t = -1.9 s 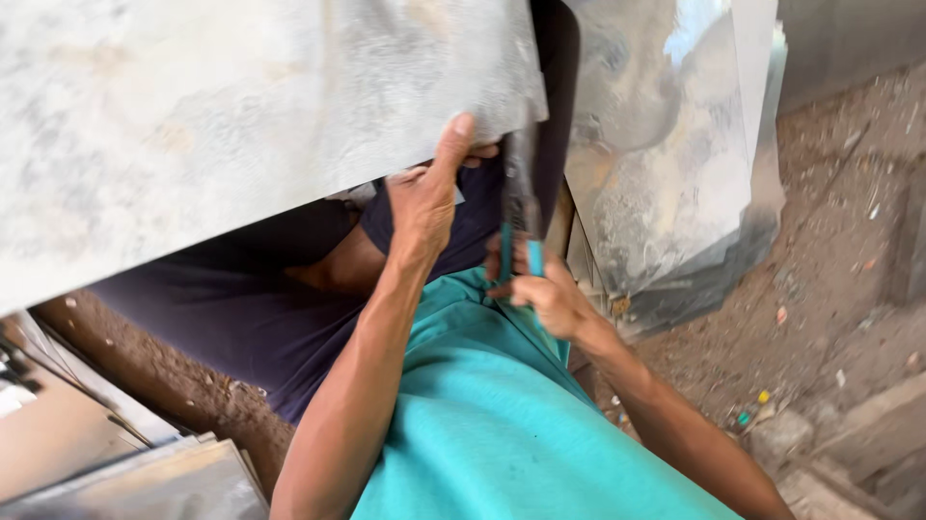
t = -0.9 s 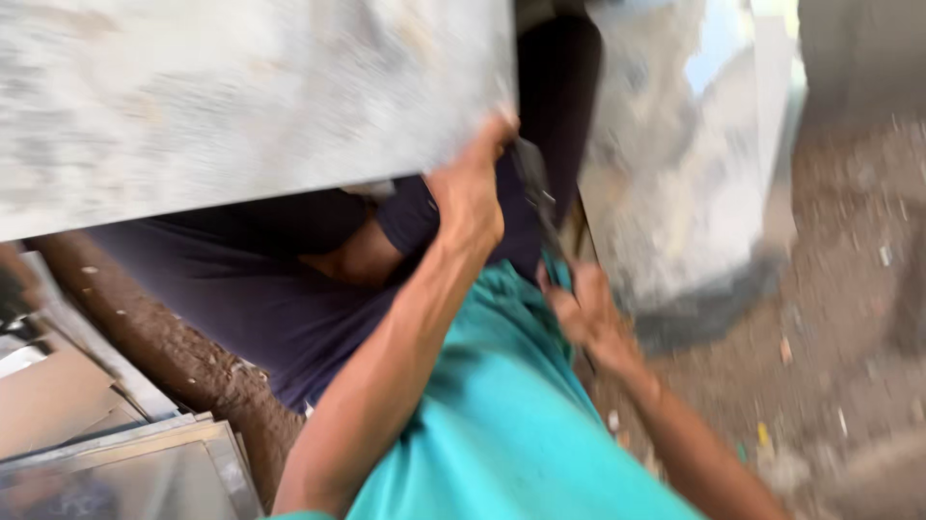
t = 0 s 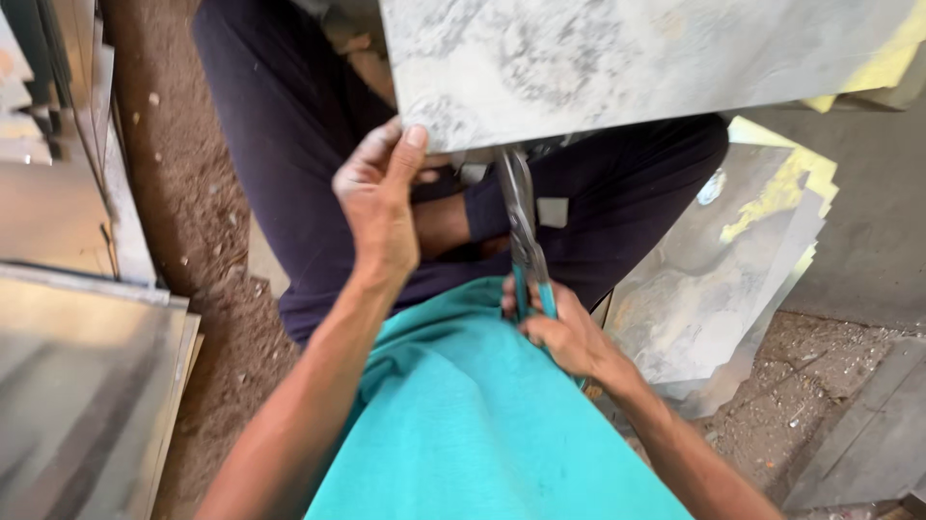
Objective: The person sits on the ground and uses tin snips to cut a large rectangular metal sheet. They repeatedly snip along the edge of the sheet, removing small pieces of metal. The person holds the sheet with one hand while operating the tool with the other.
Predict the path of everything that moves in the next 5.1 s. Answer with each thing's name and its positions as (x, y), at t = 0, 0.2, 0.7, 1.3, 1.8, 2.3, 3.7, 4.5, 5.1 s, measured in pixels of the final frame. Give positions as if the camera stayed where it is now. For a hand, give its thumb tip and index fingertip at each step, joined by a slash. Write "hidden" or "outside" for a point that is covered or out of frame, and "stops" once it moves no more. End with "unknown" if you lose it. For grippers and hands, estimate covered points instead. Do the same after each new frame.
tin snips with teal handles: (524, 231) (486, 204) (495, 203) (609, 236) (608, 212) (602, 211) (521, 195) (609, 224) (617, 217)
mottled whitish metal sheet: (637, 61) (640, 61) (643, 67) (411, 32) (420, 37) (404, 27) (637, 82) (417, 17) (428, 55)
left hand: (424, 128)/(427, 118) (424, 148)/(426, 136) (432, 136)/(432, 136) (563, 122)/(565, 149) (619, 140)/(612, 142) (591, 132)/(581, 114) (479, 131)/(484, 131) (560, 111)/(553, 131) (633, 152)/(628, 149)
right hand: (530, 327)/(507, 290) (500, 305)/(474, 268) (504, 288)/(497, 284) (581, 301)/(568, 266) (578, 281)/(566, 243) (594, 261)/(593, 267) (522, 285)/(502, 252) (583, 300)/(566, 262) (588, 286)/(577, 254)

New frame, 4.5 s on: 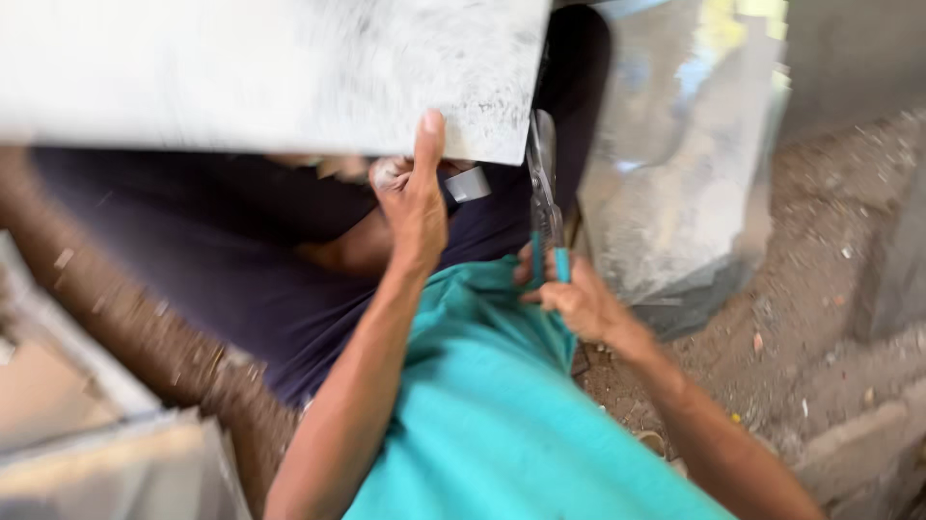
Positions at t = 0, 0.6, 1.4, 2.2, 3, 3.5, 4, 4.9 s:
tin snips with teal handles: (546, 202) (553, 190) (560, 214) (543, 197) (451, 221) (437, 204) (460, 204) (533, 195)
mottled whitish metal sheet: (275, 72) (330, 92) (296, 67) (738, 131) stops
shiny scribed metal sheet: hidden hidden hidden outside outside (495, 12) (501, 15) (334, 61)
left hand: (431, 128)/(438, 147) (532, 127)/(530, 122) (505, 173)/(480, 139) (485, 163)/(496, 161) (350, 168)/(355, 161) (350, 171)/(352, 167) (287, 71)/(323, 147) (511, 120)/(505, 112)
right hand: (547, 292)/(520, 255) (546, 275)/(528, 243) (564, 289)/(558, 284) (534, 273)/(523, 273) (480, 310)/(449, 280) (475, 280)/(458, 262) (497, 275)/(493, 269) (525, 280)/(505, 234)

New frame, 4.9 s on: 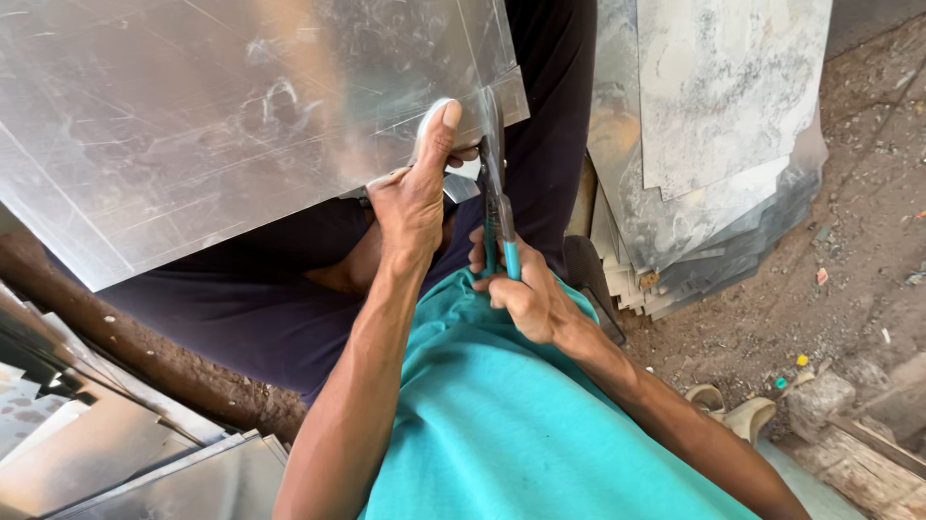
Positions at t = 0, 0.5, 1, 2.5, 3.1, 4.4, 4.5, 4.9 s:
tin snips with teal handles: (495, 195) (502, 190) (493, 194) (477, 235) (529, 182) (522, 182) (508, 196) (417, 250)
shiny scribed metal sheet: (246, 108) (235, 116) (186, 128) (327, 114) (283, 107) (182, 140) (256, 109) (400, 56)
left hand: (448, 126)/(446, 112) (409, 112)/(413, 103) (135, 188)/(143, 175) (261, 175)/(312, 226) (485, 117)/(485, 105) outside/(35, 272) (205, 204)/(213, 200) (261, 244)/(268, 233)
right hand: (499, 289)/(475, 240) (539, 253)/(546, 243) (529, 269)/(529, 263) (532, 297)/(498, 276) (520, 275)/(497, 231) (533, 263)/(531, 263) (530, 264)/(526, 264) (474, 330)/(441, 301)

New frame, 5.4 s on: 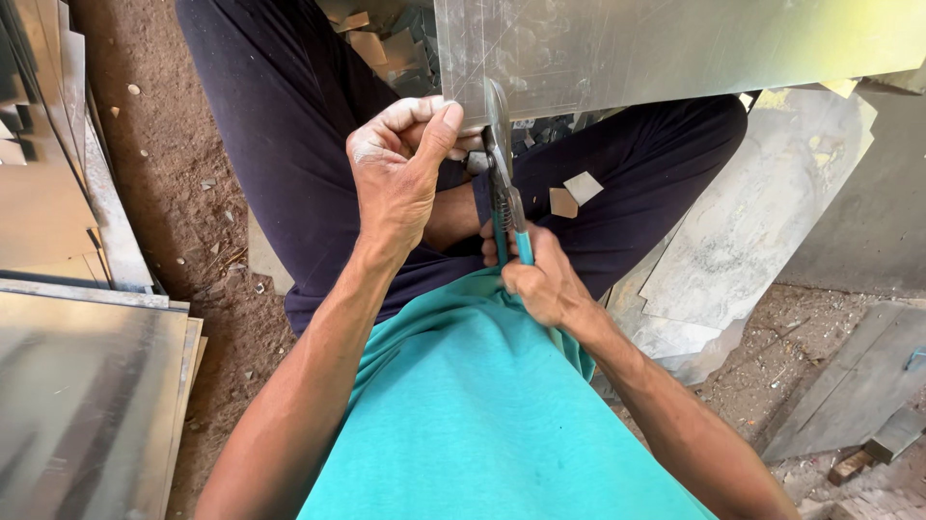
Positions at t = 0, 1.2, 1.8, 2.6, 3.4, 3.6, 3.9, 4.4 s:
tin snips with teal handles: (503, 181) (594, 189) (577, 185) (548, 211) (523, 192) (525, 171) (524, 184) (598, 228)
shiny scribed metal sheet: (666, 51) (381, 17) (348, 5) (575, 44) (637, 50) (633, 44) (631, 51) (380, 4)
left hand: (451, 113)/(456, 109) (596, 116)/(587, 103) (576, 67)/(562, 67) (448, 92)/(452, 97) (474, 114)/(476, 110) (474, 122)/(476, 115) (468, 47)/(468, 73) (570, 120)/(563, 117)
right hand: (510, 274)/(489, 242) (563, 268)/(550, 224) (576, 237)/(588, 233) (548, 293)/(537, 274) (532, 278)/(505, 228) (530, 272)/(511, 245) (527, 263)/(521, 261) (574, 296)/(559, 258)

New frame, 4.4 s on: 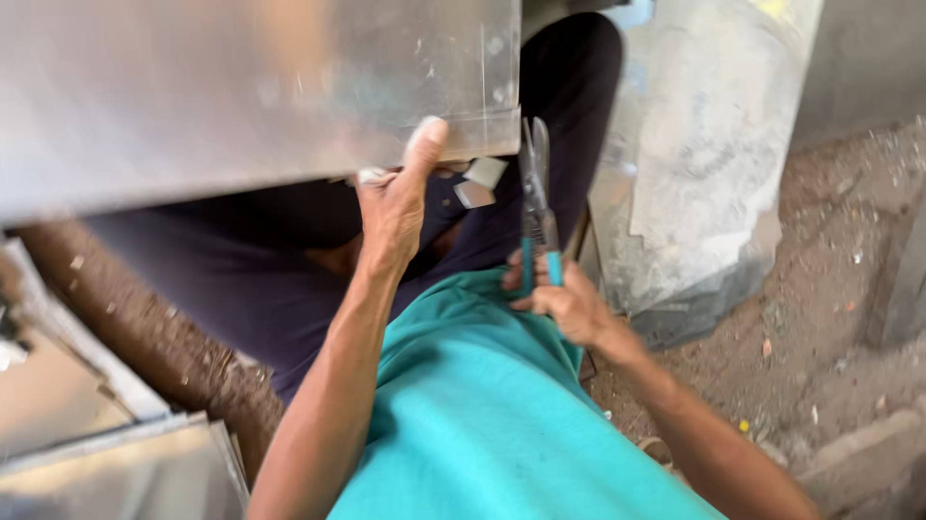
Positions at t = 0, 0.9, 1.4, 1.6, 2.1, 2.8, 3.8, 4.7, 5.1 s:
tin snips with teal handles: (537, 209) (525, 163) (530, 193) (485, 202) (504, 184) (496, 188) (405, 195) (550, 195) (539, 173)
shiny scribed metal sheet: (253, 90) (281, 90) (195, 66) (196, 56) (679, 112) (716, 123) stops
shiny scribed metal sheet: hidden hidden hidden hidden outside outside outside (288, 74) (309, 62)
left hand: (437, 135)/(439, 128) (484, 113)/(479, 99) (472, 144)/(458, 129) (338, 139)/(307, 108) (645, 261)/(618, 266) (39, 42)/(6, 49) (308, 168)/(310, 161) (470, 109)/(477, 107) (513, 93)/(508, 84)
right hand: (538, 288)/(513, 253) (517, 248)/(511, 242) (531, 267)/(524, 263) (516, 270)/(508, 266) (537, 241)/(513, 241) (506, 256)/(491, 253) (448, 284)/(427, 257) (544, 282)/(520, 244) (524, 264)/(505, 222)

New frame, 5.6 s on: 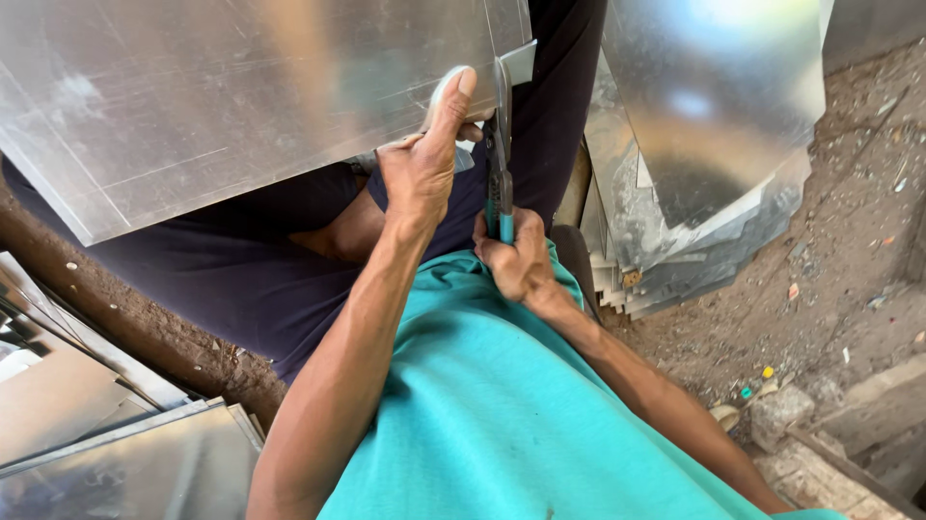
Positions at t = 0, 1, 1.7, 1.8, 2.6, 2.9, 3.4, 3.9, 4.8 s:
tin snips with teal handles: (501, 156) (456, 211) (400, 207) (397, 201) (519, 179) (518, 157) (513, 151) (535, 160) (395, 214)
shiny scribed metal sheet: (253, 94) (419, 29) (452, 29) (448, 26) (224, 79) (237, 67) (230, 78) (183, 90) outside
left hand: (456, 96)/(456, 84) (266, 189)/(282, 192) (295, 193)/(299, 184) (292, 188)/(296, 183) (455, 87)/(452, 82) (481, 85)/(477, 77) (473, 87)/(465, 75) (468, 115)/(456, 105) (247, 208)/(254, 197)
right hand: (495, 245)/(495, 238) (493, 285)/(477, 275) (439, 288)/(423, 273) (435, 287)/(432, 281) (515, 269)/(488, 231) (505, 254)/(486, 207) (507, 227)/(504, 235) (531, 245)/(528, 241) (452, 306)/(418, 275)

